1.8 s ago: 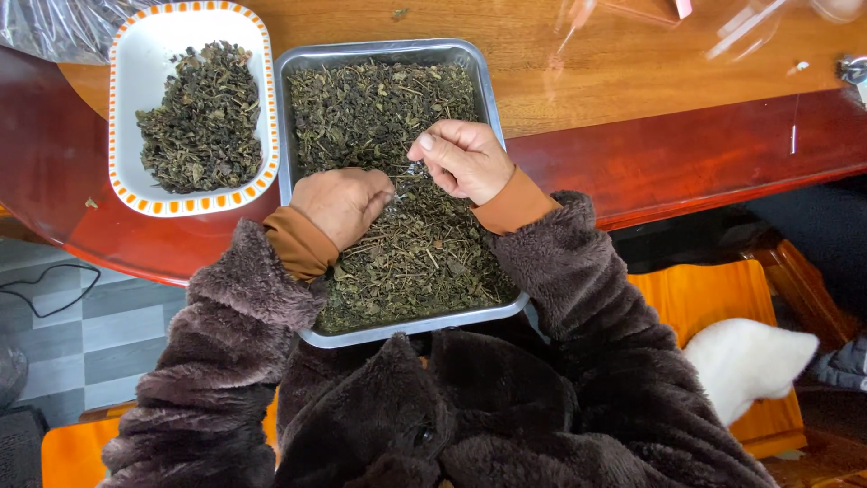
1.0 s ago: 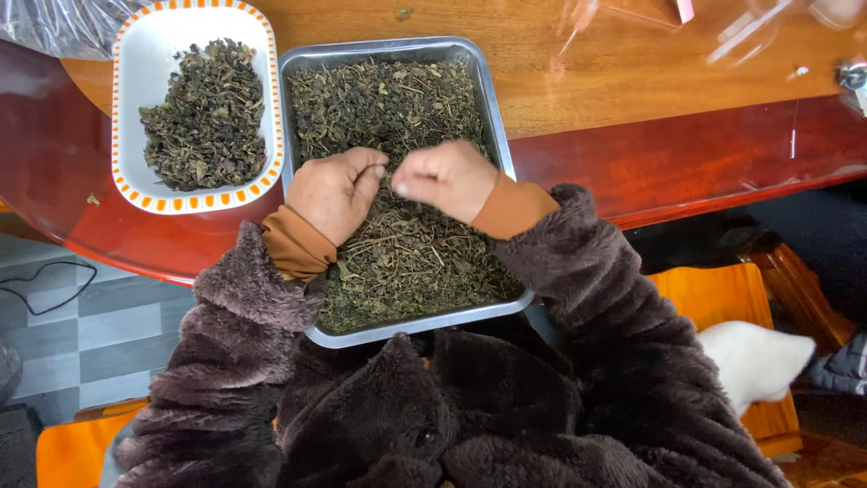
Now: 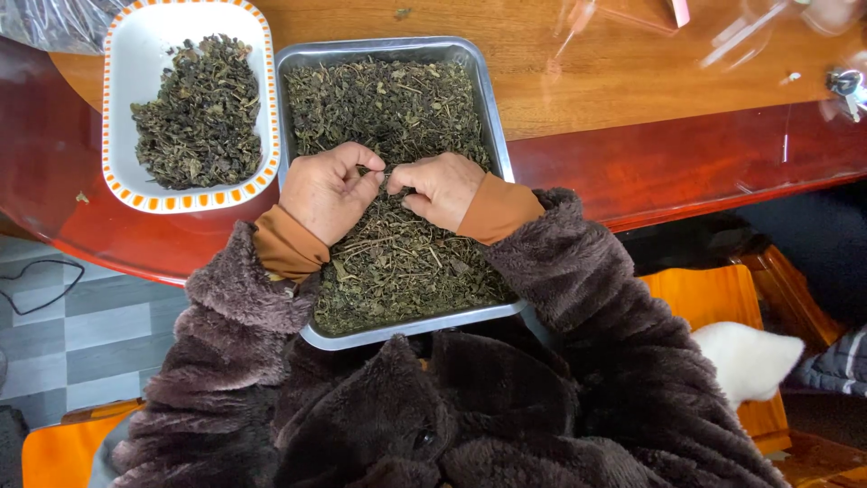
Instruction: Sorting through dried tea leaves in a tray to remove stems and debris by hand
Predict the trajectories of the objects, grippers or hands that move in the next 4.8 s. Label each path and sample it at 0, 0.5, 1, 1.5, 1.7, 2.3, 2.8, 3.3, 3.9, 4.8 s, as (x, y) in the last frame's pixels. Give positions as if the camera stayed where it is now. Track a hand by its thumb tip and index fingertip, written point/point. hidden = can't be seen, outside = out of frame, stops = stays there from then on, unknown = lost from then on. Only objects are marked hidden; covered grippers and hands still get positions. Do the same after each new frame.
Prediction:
small handful of dried tea leaves: hidden hidden hidden (456, 170) (447, 167) (441, 176) (436, 183) hidden hidden (460, 169)
left hand: (374, 177)/(379, 168) (374, 176)/(382, 169) (397, 203)/(412, 201) (393, 216)/(401, 206) (396, 215)/(402, 206) (386, 198)/(391, 195) (384, 180)/(383, 180) (376, 168)/(373, 178) (363, 172)/(372, 162) (343, 153)/(359, 146)
right hand: (403, 192)/(394, 196) (403, 188)/(406, 193) (423, 153)/(423, 164) (434, 137)/(424, 162) (408, 174)/(410, 175) (410, 204)/(403, 205) (418, 193)/(415, 195) (425, 205)/(418, 210) (452, 215)/(440, 227) (460, 152)/(449, 158)

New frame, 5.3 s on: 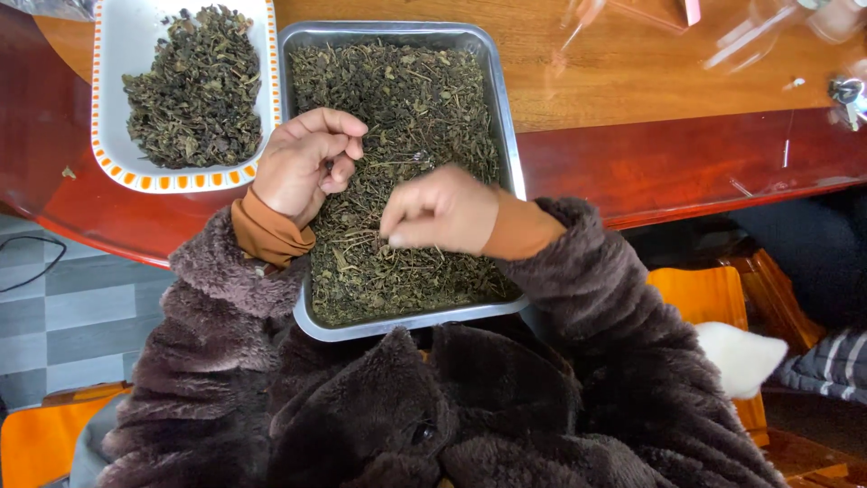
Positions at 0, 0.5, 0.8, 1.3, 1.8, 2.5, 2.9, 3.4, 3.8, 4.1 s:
small handful of dried tea leaves: hidden hidden hidden hidden hidden (442, 176) (463, 170) (470, 158) hidden hidden
left hand: (343, 142)/(362, 130) (345, 143)/(364, 130) (344, 146)/(362, 134) (344, 151)/(363, 141) (347, 149)/(366, 140) (351, 153)/(371, 142) (352, 154)/(373, 142) (395, 165)/(406, 171) (406, 200)/(396, 222) (389, 162)/(393, 168)
right hand: (387, 224)/(379, 230) (395, 243)/(389, 247) (426, 165)/(418, 163) (392, 230)/(385, 234) (381, 246)/(374, 240) (409, 185)/(405, 180) (427, 145)/(416, 147) (451, 132)/(443, 128) (446, 116)/(436, 147) (429, 153)/(428, 161)

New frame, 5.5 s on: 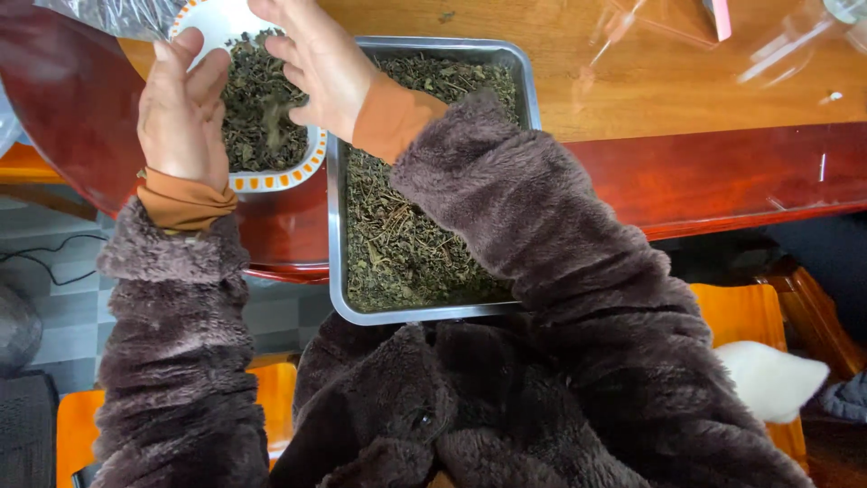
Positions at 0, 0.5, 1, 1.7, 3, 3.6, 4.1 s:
left hand: (159, 52)/(195, 34) (358, 103)/(363, 114) (424, 178)/(429, 165) (406, 145)/(413, 143) (423, 179)/(420, 183) (429, 165)/(423, 171) (422, 147)/(416, 156)
right hand: outside/(260, 1) (447, 132)/(449, 135) (452, 172)/(448, 170) (427, 175)/(435, 171) (481, 136)/(464, 136) (463, 169)/(467, 170) (462, 174)/(472, 179)

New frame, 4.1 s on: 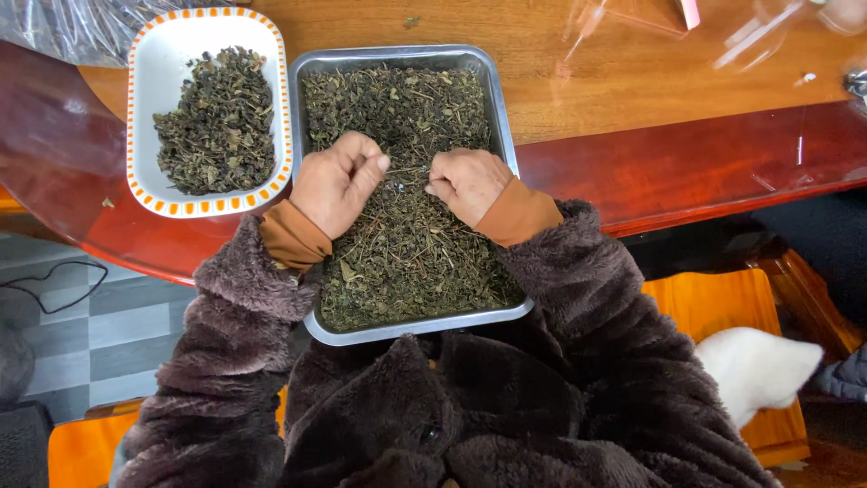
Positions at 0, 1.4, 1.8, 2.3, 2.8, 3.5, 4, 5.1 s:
left hand: (383, 162)/(377, 171) (371, 180)/(386, 161) (377, 184)/(388, 166) (381, 183)/(391, 167) (376, 169)/(380, 164) (359, 209)/(341, 213) (369, 175)/(379, 181) (392, 209)/(389, 202)
right hand: (430, 184)/(440, 188) (439, 153)/(432, 155) (419, 188)/(415, 186) (421, 167)/(421, 178) (436, 133)/(437, 152) (431, 145)/(435, 155) (437, 135)/(429, 166) (421, 167)/(415, 182)

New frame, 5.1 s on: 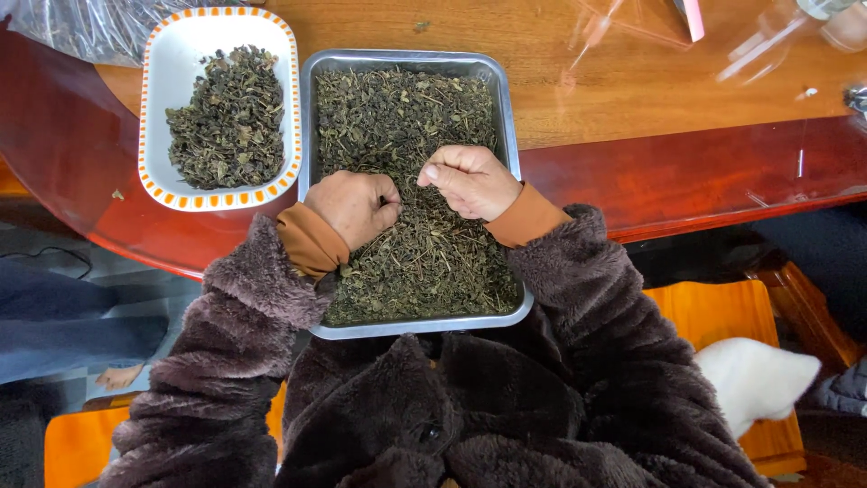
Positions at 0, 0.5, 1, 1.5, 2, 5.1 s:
left hand: (398, 209)/(395, 203) (398, 213)/(393, 210) (395, 208)/(388, 208) (390, 179)/(397, 182) (369, 168)/(372, 165) unknown
right hand: (429, 169)/(422, 183) (429, 168)/(422, 181) (428, 170)/(421, 183) (428, 169)/(422, 183) (414, 196)/(410, 199) (424, 211)/(427, 217)

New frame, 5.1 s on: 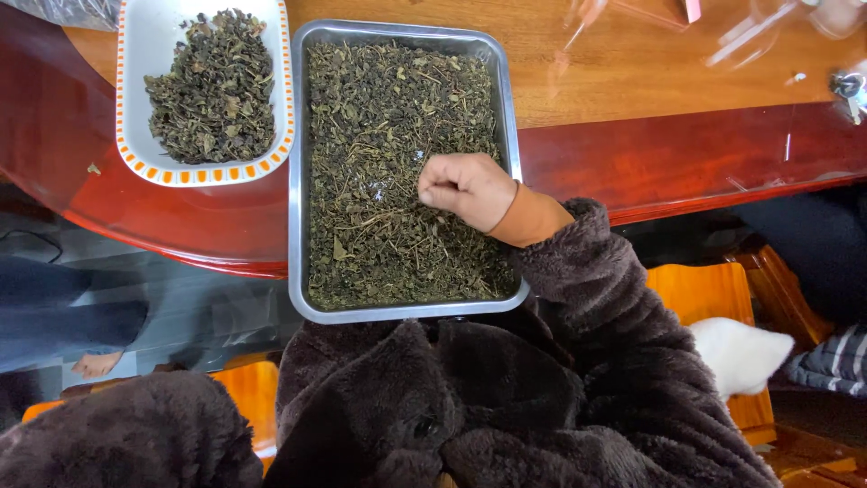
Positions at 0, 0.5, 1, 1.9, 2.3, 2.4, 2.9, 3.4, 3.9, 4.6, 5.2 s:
right hand: (420, 193)/(423, 198) (382, 259)/(381, 249) (444, 161)/(437, 164) (414, 181)/(411, 183) (447, 147)/(437, 155) (450, 145)/(442, 151) (435, 165)/(430, 149) (428, 163)/(428, 173) (453, 142)/(449, 138) (457, 127)/(449, 145) (429, 192)/(426, 196)

